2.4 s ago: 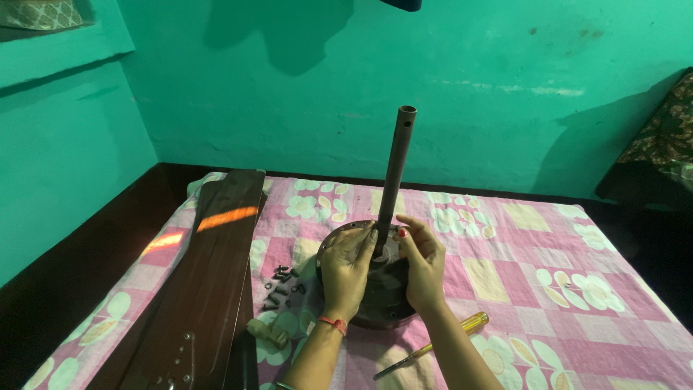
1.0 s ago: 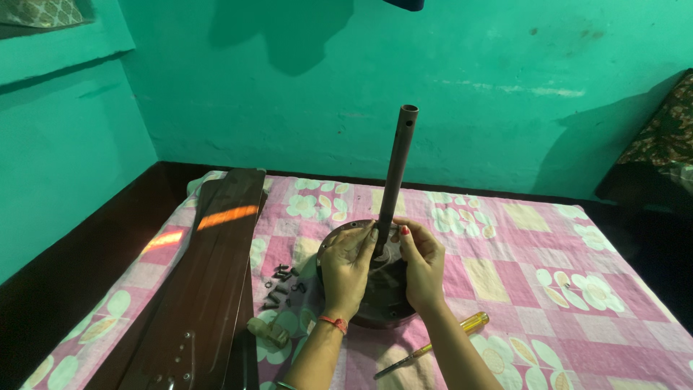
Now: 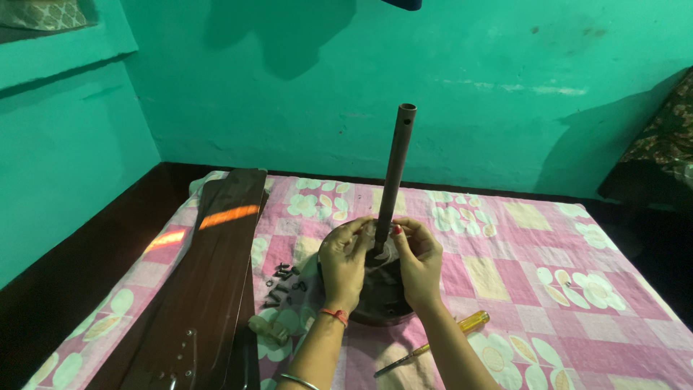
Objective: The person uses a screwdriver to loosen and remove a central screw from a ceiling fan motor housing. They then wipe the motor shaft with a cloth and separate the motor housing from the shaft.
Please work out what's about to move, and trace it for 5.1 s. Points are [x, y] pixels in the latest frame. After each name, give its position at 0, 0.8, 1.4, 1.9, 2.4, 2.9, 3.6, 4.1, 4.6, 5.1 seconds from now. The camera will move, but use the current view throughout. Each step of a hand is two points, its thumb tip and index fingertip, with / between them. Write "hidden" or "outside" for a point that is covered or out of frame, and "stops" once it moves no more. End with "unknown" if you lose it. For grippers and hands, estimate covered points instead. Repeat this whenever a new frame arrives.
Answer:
fan motor cover with shaft rod: [381, 236] [381, 236] [381, 236] [381, 236] [381, 236] [381, 236] [375, 249] [370, 249] [385, 245] [459, 255]
left hand: [371, 227]/[371, 219] [323, 232]/[323, 228] [251, 279]/[249, 274] [246, 271]/[243, 273] [249, 255]/[248, 257] [306, 249]/[307, 244] [310, 269]/[314, 265] [308, 268]/[324, 263] [312, 269]/[324, 259] [308, 262]/[316, 252]
right hand: [395, 230]/[393, 222] [356, 261]/[354, 256] [313, 279]/[318, 275] [268, 271]/[264, 271] [273, 267]/[275, 266] [375, 250]/[393, 228] [401, 197]/[379, 232] [401, 204]/[376, 237] [458, 191]/[411, 223] [558, 242]/[504, 238]

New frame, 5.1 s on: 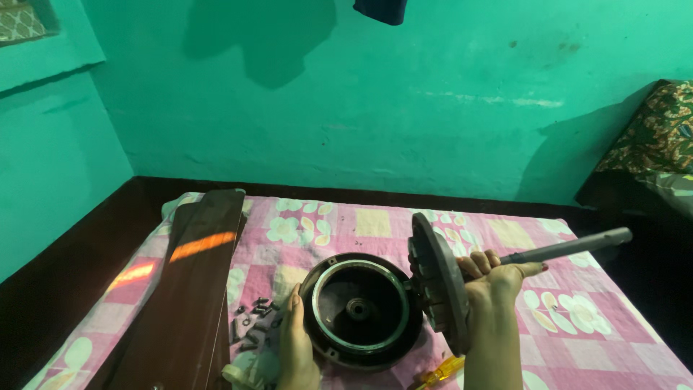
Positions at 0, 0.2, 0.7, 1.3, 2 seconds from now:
fan motor cover with shaft rod: [449, 280] [448, 283] [468, 283] [478, 278] [486, 282]
left hand: [293, 296]/[301, 282] [294, 296]/[301, 283] [294, 294]/[298, 283] [294, 294]/[300, 283] [364, 322]/[356, 292]
right hand: [549, 267]/[495, 264] [542, 275]/[496, 271] [528, 273]/[491, 268] [521, 272]/[496, 271] [534, 318]/[522, 284]

